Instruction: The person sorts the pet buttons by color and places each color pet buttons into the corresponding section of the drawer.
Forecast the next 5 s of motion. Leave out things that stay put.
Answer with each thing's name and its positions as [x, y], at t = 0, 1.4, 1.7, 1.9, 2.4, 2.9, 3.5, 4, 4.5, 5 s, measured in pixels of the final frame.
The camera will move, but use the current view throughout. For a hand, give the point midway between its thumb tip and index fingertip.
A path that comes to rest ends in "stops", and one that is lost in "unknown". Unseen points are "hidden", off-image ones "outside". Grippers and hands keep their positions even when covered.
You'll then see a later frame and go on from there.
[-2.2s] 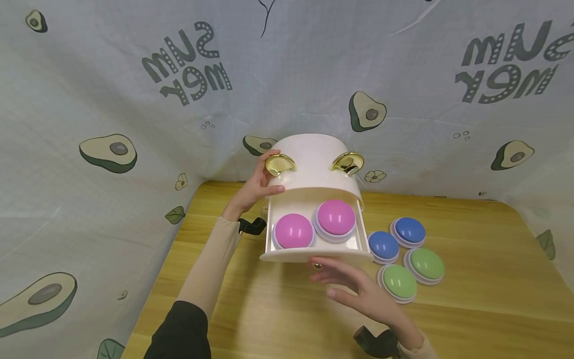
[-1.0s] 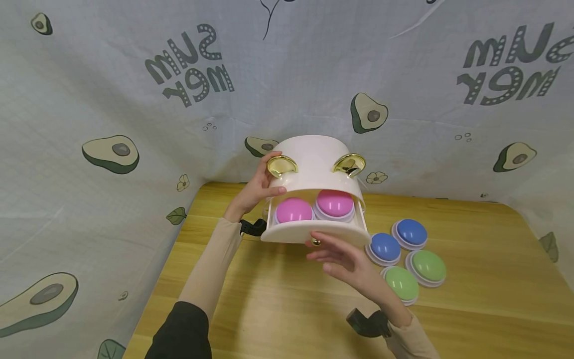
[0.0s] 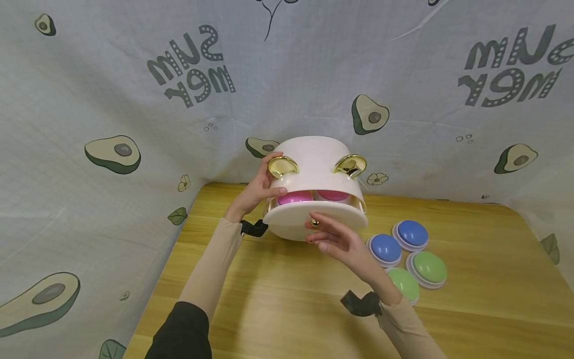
white rectangular drawer with gold knob: [302, 231] [302, 231] [302, 231] [302, 231] [302, 231] [302, 231] [302, 231] [302, 231] [313, 223] [312, 224]
right hand: [325, 231] [324, 216] [324, 215] [324, 216] [327, 219] [337, 223] [329, 233] [325, 235] stops

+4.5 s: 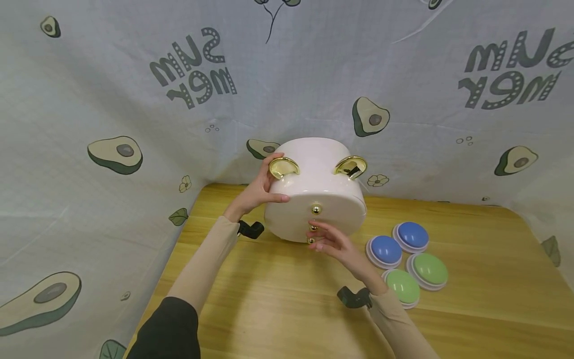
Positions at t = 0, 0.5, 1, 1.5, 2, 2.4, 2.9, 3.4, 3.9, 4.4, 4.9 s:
white rectangular drawer with gold knob: [314, 223] [314, 224] [315, 226] [316, 228] [315, 232] [315, 236] [316, 241] [318, 246] stops
right hand: [324, 235] [322, 234] [323, 238] [324, 245] [324, 254] [324, 263] [325, 275] [329, 285] [329, 294] [329, 296] [344, 298]

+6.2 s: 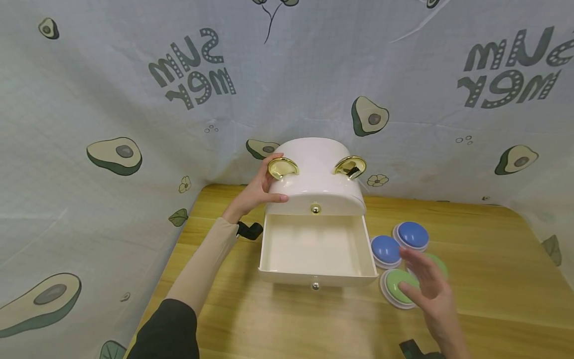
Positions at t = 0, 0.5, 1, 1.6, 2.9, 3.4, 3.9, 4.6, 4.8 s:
green pet button: [398, 286] [398, 286] [398, 286] [398, 286] [399, 287] [401, 286] [407, 274] [413, 266] [414, 265]
right hand: [417, 270] [421, 277] [422, 282] [421, 286] [416, 285] [419, 286] [427, 276] [437, 268] [436, 266]

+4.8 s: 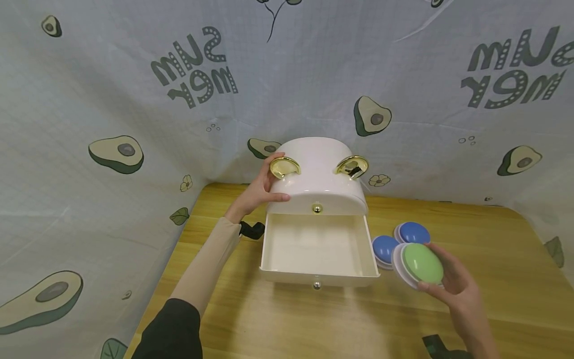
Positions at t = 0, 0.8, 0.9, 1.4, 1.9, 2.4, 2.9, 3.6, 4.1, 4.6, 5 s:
green pet button: [419, 265] [407, 257] [404, 257] [380, 252] [357, 249] [335, 250] [313, 250] [293, 247] [289, 245] stops
right hand: [439, 267] [427, 258] [424, 256] [400, 252] [376, 248] [351, 249] [326, 248] [304, 244] [298, 244] stops

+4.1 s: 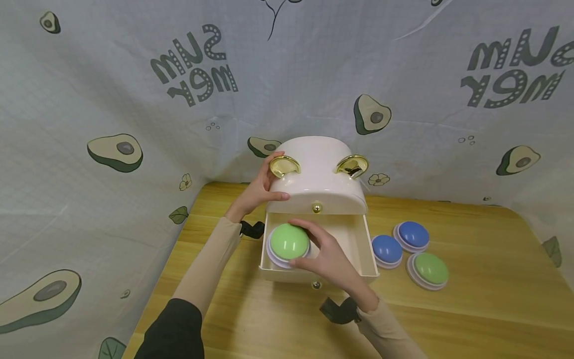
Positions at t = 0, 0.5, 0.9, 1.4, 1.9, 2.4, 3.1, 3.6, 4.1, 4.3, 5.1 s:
right hand: [298, 243] [296, 243] [295, 245] [294, 244] [297, 244] [323, 237] [368, 235] [395, 237] [414, 242] [420, 243] [446, 253]

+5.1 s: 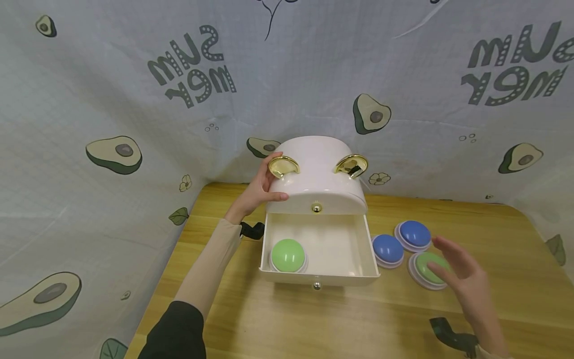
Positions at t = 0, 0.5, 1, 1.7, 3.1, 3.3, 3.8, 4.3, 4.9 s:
green pet button: [429, 269] [429, 269] [429, 269] [429, 269] [430, 268] [430, 268] [435, 266] [438, 259] [440, 251]
right hand: [447, 253] [451, 257] [452, 259] [449, 264] [446, 266] [446, 266] [451, 264] [456, 258] [455, 248]

